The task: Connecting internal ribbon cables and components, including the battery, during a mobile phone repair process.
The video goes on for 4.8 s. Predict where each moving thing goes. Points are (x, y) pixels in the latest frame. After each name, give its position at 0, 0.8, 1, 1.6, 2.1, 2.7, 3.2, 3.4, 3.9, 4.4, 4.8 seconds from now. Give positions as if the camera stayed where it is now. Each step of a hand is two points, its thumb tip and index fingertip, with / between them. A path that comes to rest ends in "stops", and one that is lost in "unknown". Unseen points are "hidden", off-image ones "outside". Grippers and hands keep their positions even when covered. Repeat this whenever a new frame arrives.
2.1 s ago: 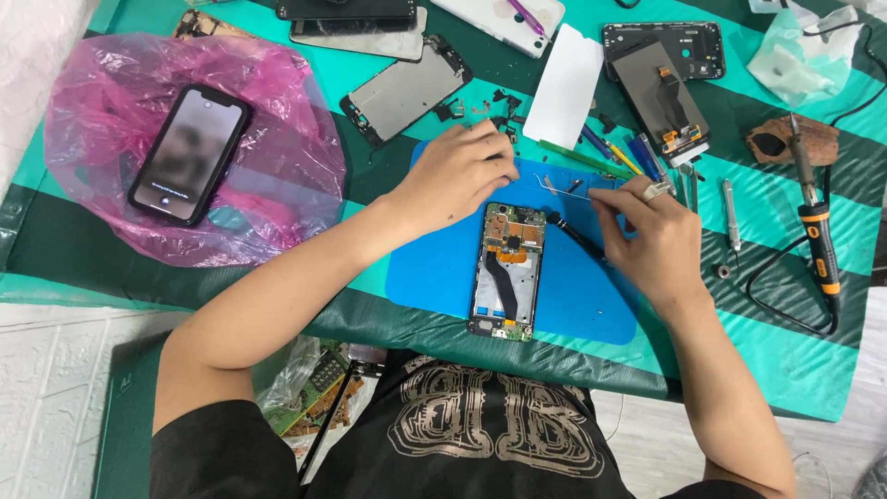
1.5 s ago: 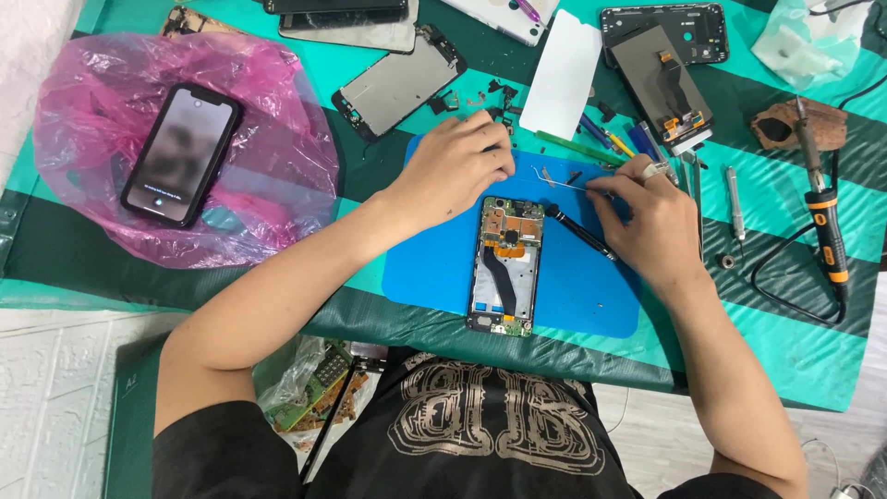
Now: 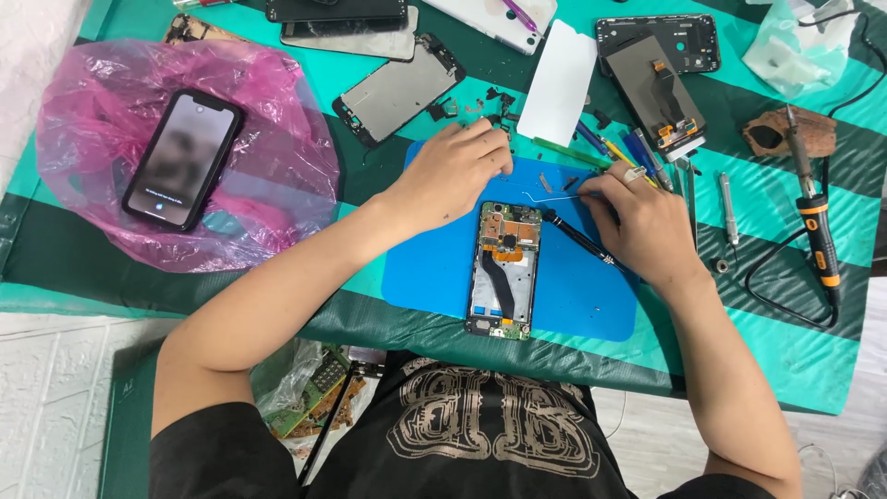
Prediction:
black precision screwdriver: (581, 240) (581, 240) (581, 240) (581, 240) (581, 240) (581, 240) (581, 240) (581, 240) (577, 235) (603, 223) (642, 195)
left hand: (497, 162)/(494, 176) (500, 161)/(503, 154) (498, 156)/(502, 150) (500, 163)/(506, 149) (492, 160)/(494, 170) (498, 157)/(508, 141) (497, 157)/(511, 144) (510, 166)/(514, 144) (506, 157)/(510, 153) (511, 180)/(519, 181) (541, 233)/(547, 216)
right hand: (588, 197)/(584, 191) (579, 197)/(587, 194) (580, 198)/(588, 193) (586, 196)/(592, 189) (585, 196)/(592, 188) (587, 196)/(594, 189) (585, 201)/(591, 193) (583, 203)/(590, 194) (558, 232)/(567, 210) (586, 215)/(585, 209) (659, 191)/(666, 182)

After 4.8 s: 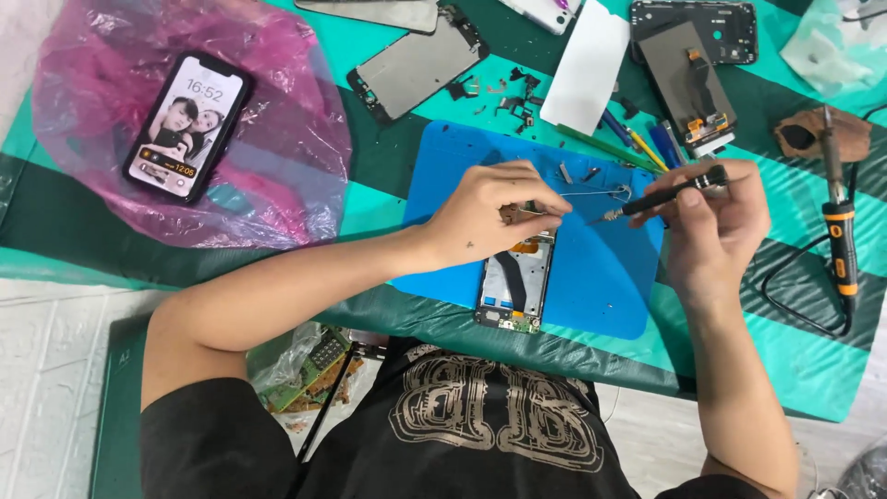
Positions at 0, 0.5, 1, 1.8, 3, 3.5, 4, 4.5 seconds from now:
black precision screwdriver: (668, 193) (650, 192) (647, 193) (652, 201) (606, 240) (576, 219) stops
left hand: (562, 227)/(570, 210) (561, 221)/(567, 202) (563, 220)/(568, 201) (561, 212)/(569, 198) (502, 121)/(515, 106) (491, 101)/(495, 87) (472, 94)/(489, 73) (490, 92)/(498, 91)
right hand: (690, 191)/(697, 180) (674, 189)/(678, 182) (670, 189)/(676, 183) (641, 208)/(638, 196) (593, 232)/(590, 219) (586, 218)/(601, 204) (583, 220)/(598, 206) (583, 220)/(593, 210)

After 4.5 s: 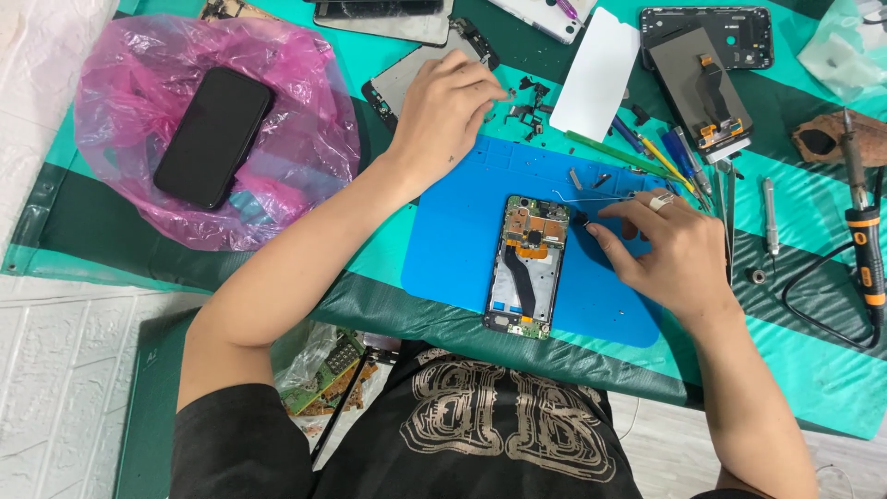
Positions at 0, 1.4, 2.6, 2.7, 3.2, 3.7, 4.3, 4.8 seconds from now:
tiny metallic phone component: hidden hidden (486, 79) (490, 81) (568, 186) (577, 232) stops
left hand: (499, 100)/(507, 100) (480, 86)/(503, 62) (481, 73)/(486, 61) (486, 76)/(489, 65) (559, 183)/(577, 166) (571, 232)/(591, 200) (572, 233)/(590, 196) (569, 233)/(581, 203)
right hand: (592, 225)/(603, 216) (591, 227)/(602, 216) (590, 227)/(600, 215) (590, 227)/(600, 215) (598, 227)/(600, 207) (585, 233)/(585, 229) stops

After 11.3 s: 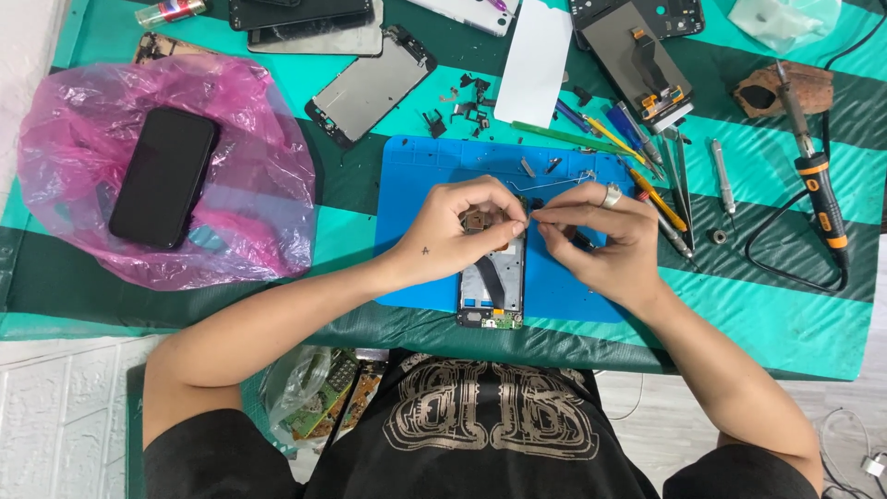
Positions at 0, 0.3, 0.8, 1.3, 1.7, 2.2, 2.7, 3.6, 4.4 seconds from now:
left hand: (515, 226)/(526, 225) (516, 221)/(525, 216) (516, 220)/(522, 214) (506, 216)/(515, 211) (515, 214)/(528, 204) (520, 223)/(531, 212) (524, 231)/(533, 216) (518, 222)/(526, 207) (520, 230)/(531, 209)
right hand: (540, 220)/(537, 219) (551, 214)/(545, 212) (542, 225)/(534, 219) (553, 212)/(548, 204) (544, 216)/(541, 219) (540, 225)/(542, 235) (535, 230)/(539, 238) (541, 231)/(545, 237) (537, 233)/(535, 240)

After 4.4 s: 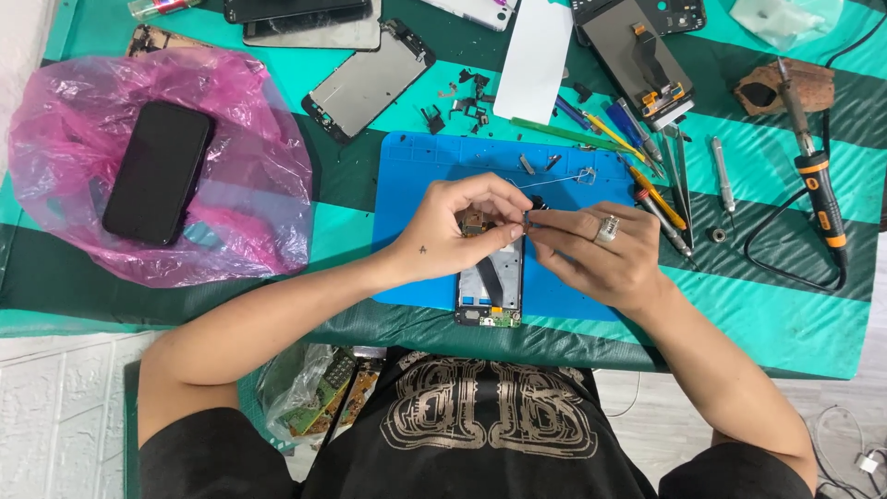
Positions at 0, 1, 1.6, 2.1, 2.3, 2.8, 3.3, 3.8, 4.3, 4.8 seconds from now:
tiny metallic phone component: (527, 222) (526, 227) (527, 231) (528, 231) (531, 228) (532, 228) (533, 242) (530, 224) stops
right hand: (537, 231)/(535, 239) (541, 241)/(534, 243) (535, 231)/(530, 236) (533, 240)/(531, 232) (535, 240)/(533, 228) (532, 239)/(536, 228) (531, 249)/(537, 244) (541, 236)/(539, 230) (530, 236)/(533, 224) (539, 227)/(536, 221)

